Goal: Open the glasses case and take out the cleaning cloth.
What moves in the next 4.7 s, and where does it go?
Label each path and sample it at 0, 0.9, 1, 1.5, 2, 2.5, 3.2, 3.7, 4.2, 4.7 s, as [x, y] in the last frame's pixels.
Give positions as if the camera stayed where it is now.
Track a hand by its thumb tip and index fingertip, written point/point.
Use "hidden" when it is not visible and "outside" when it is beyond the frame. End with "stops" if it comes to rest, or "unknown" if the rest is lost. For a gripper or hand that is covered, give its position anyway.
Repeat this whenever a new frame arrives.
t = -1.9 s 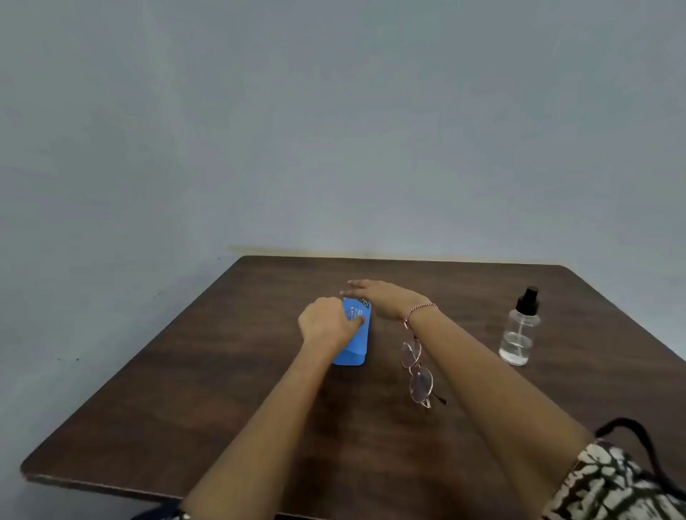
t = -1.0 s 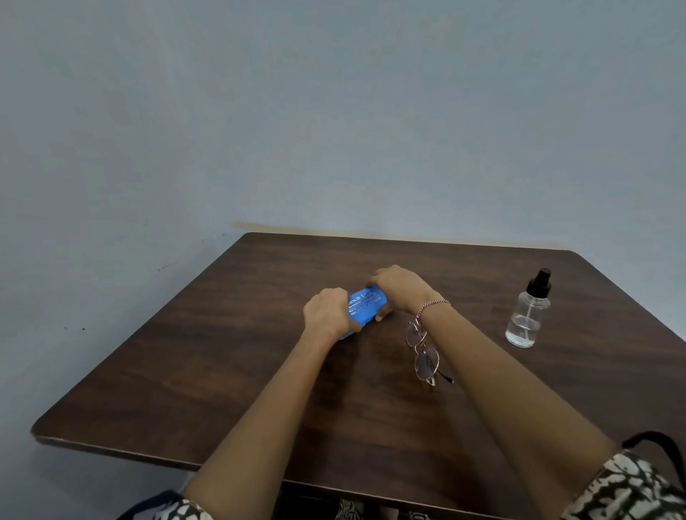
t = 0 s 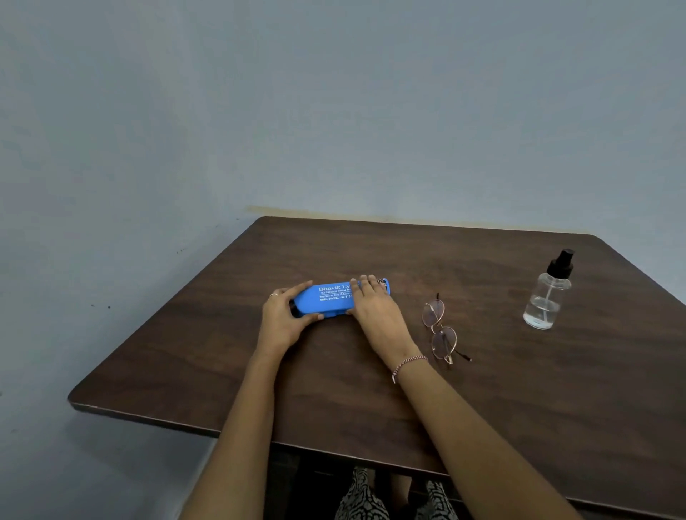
yellow cleaning cloth: hidden [335, 301] [335, 301] [335, 301] [335, 301] [337, 295] [339, 296] [341, 295] [346, 287] [354, 283]
left hand: [322, 317]/[310, 281] [322, 324]/[298, 271] [322, 324]/[283, 264] [318, 319]/[287, 278] [316, 314]/[293, 284] [304, 295]/[313, 286] [299, 297]/[309, 290] [308, 293]/[319, 287] [312, 296]/[320, 287] [327, 289]/[325, 286]
right hand: [351, 303]/[354, 270] [343, 285]/[349, 269] [342, 272]/[357, 268] [341, 260]/[354, 264] [354, 280]/[372, 269] [383, 288]/[377, 277] [380, 287]/[377, 282] [372, 285]/[371, 284] [374, 276]/[377, 274] [381, 274]/[387, 264]

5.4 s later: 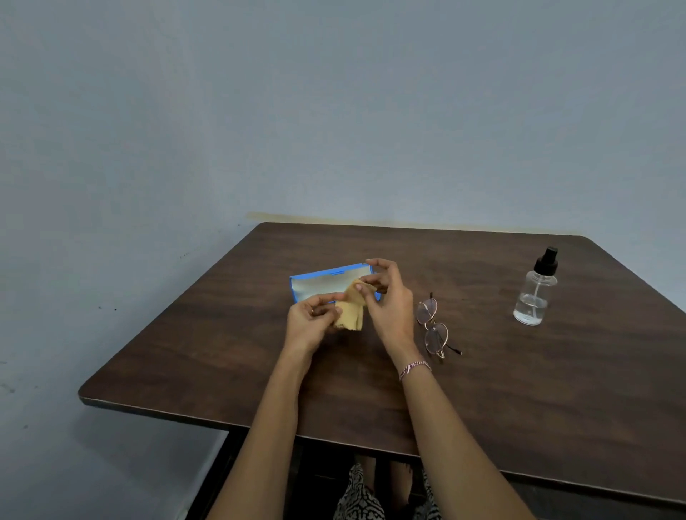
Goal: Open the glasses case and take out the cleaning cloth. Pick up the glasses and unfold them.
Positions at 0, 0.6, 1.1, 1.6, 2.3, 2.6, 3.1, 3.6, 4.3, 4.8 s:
yellow cleaning cloth: [349, 312] [338, 309] [345, 327] [350, 318] [352, 332] stops
wire-framed glasses: [432, 325] [432, 325] [432, 325] [432, 325] [432, 325] [432, 325] [432, 325] [432, 324] [439, 311] [445, 308]
left hand: [340, 311]/[344, 298] [334, 304]/[324, 288] [347, 325]/[343, 304] [342, 314]/[343, 298] [335, 313]/[336, 295] [390, 308]/[391, 299] [419, 310]/[414, 302] [445, 292]/[437, 292] [416, 284]/[412, 288] [411, 298]/[416, 307]
right hand: [359, 286]/[367, 264] [356, 282]/[367, 286] [362, 326]/[360, 307] [354, 320]/[356, 303] [365, 314]/[357, 300] [462, 274]/[454, 263] [466, 307]/[461, 304] [441, 318]/[476, 332] [447, 309]/[461, 312] [469, 317]/[474, 313]

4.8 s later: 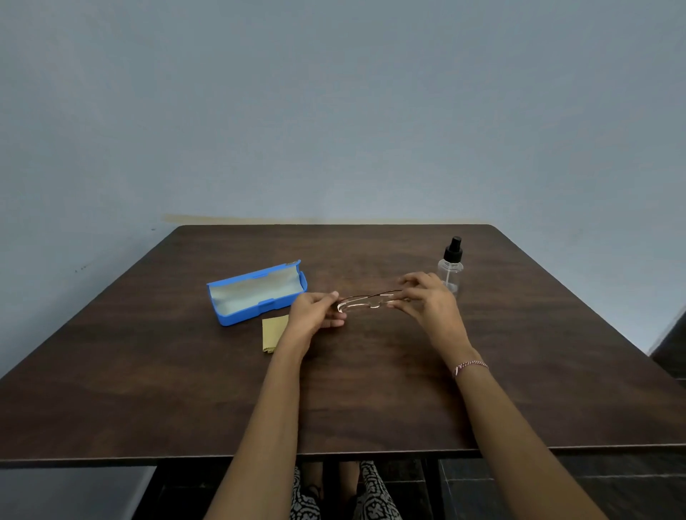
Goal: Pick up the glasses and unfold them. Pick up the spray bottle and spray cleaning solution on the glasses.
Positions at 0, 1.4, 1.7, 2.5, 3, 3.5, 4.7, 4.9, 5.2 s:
wire-framed glasses: [369, 301] [373, 292] [370, 288] [379, 311] stops
clear spray bottle with black nozzle: [450, 269] [450, 269] [450, 269] [450, 269] [450, 269] [447, 273] [461, 264] [466, 271] [467, 273]
left hand: [336, 295]/[342, 303] [338, 293]/[347, 289] [330, 277]/[337, 274] [342, 304]/[340, 305] [346, 278]/[343, 275] [457, 268]/[432, 240] [469, 277]/[458, 250] [465, 278]/[438, 244] [357, 268]/[340, 271]
right hand: [391, 308]/[396, 304] [410, 279]/[400, 281] [411, 276]/[400, 280] [414, 300]/[408, 297] [431, 297]/[423, 304] [446, 260]/[455, 227] [456, 250]/[486, 217] [460, 254]/[489, 225] [459, 257]/[491, 228]

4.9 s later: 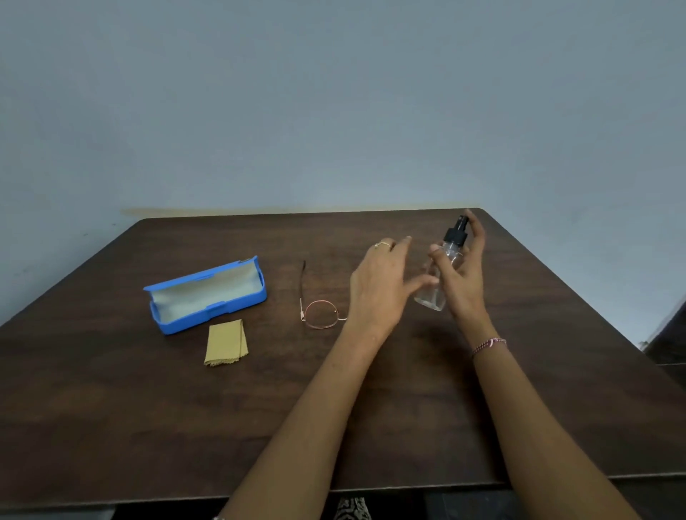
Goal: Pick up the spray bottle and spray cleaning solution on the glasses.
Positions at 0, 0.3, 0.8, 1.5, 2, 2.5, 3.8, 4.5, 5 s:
wire-framed glasses: [336, 313] [336, 313] [336, 313] [349, 265] [352, 259] [357, 260] [356, 257] [365, 255] [356, 265]
clear spray bottle with black nozzle: [445, 264] [447, 266] [439, 271] [407, 287] [384, 297] [399, 289] [406, 281] [427, 278] [432, 268]
left hand: [438, 275]/[409, 234] [316, 266]/[298, 269] [312, 306]/[305, 320] [327, 267]/[325, 265] [331, 251]/[328, 243] [337, 250]/[333, 241] [330, 260]/[329, 266] [340, 260]/[340, 268] [331, 263]/[329, 271]
right hand: [433, 246]/[468, 211] [432, 250]/[469, 214] [420, 258]/[442, 222] [385, 282]/[389, 225] [367, 292]/[356, 250] [384, 286]/[375, 242] [391, 278]/[386, 228] [410, 273]/[416, 230] [414, 261]/[452, 221]

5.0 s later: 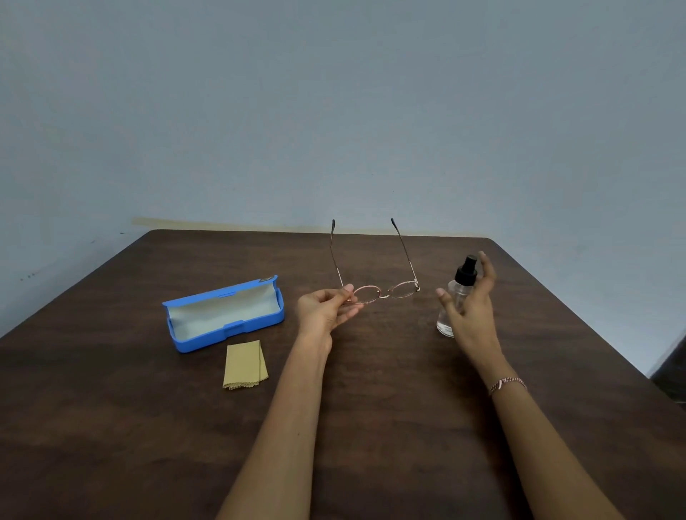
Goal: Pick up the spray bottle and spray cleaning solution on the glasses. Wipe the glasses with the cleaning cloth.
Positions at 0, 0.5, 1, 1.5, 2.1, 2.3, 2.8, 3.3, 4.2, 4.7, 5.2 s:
yellow cleaning cloth: [245, 365] [245, 365] [245, 365] [240, 373] [348, 294] [359, 277] [339, 288] [342, 275] [333, 272] stops
wire-framed glasses: [384, 292] [376, 290] [308, 270] [295, 271] [340, 279] [358, 299] [356, 294] [359, 278] [350, 268] [345, 270] [340, 266]
left hand: [354, 287]/[351, 295] [343, 286]/[340, 287] [267, 259]/[264, 264] [254, 258]/[248, 261] [314, 265]/[314, 268] [334, 279]/[331, 282] [324, 271]/[321, 275] [333, 270]/[337, 269] [324, 272]/[336, 260] [322, 271]/[331, 261] [331, 274]/[336, 259]
right hand: [438, 290]/[477, 253] [452, 277]/[484, 251] [275, 342]/[267, 334] [243, 362]/[235, 351] [353, 292]/[345, 278] [356, 277]/[363, 256] [328, 296]/[326, 272] [356, 283]/[347, 269] [349, 286]/[337, 267] [344, 283]/[333, 266] [340, 281]/[331, 265]

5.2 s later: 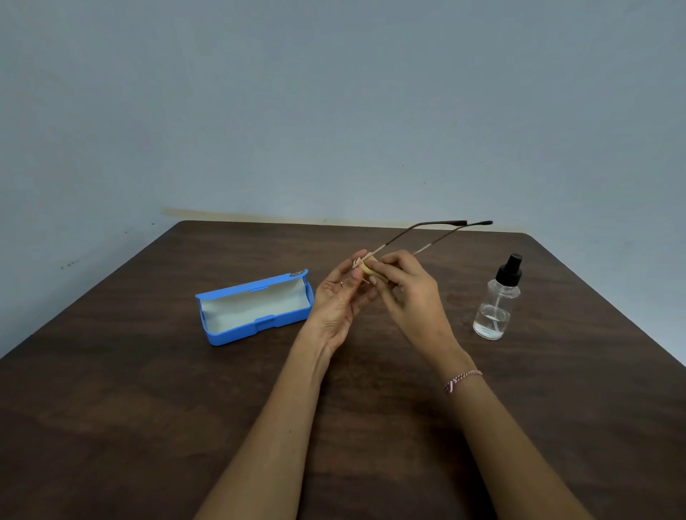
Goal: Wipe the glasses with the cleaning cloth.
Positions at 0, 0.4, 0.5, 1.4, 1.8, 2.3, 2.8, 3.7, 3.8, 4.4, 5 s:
yellow cleaning cloth: [368, 268] [366, 267] [366, 271] [379, 257] [381, 260] [375, 262] [385, 257] [374, 255] [370, 261] [358, 271] [373, 268]
wire-framed glasses: [375, 262] [371, 257] [370, 257] [382, 272] [385, 277] [382, 272] [384, 267] [378, 265] [373, 259] [361, 253] [366, 254]
left hand: [367, 270]/[370, 253] [366, 270]/[367, 250] [364, 269]/[364, 249] [380, 283]/[386, 265] [379, 292]/[387, 270] [378, 289]/[383, 268] [384, 285]/[374, 243] [378, 283]/[374, 257] [374, 278]/[368, 252] [355, 262]/[351, 245] [358, 265]/[357, 245]
right hand: [374, 277]/[366, 260] [374, 280]/[362, 262] [376, 282]/[366, 267] [400, 278]/[380, 246] [405, 276]/[380, 253] [382, 277]/[371, 249] [389, 263]/[383, 246] [381, 272]/[377, 243] [377, 274]/[373, 254] [364, 277]/[358, 259] [375, 273]/[371, 258]

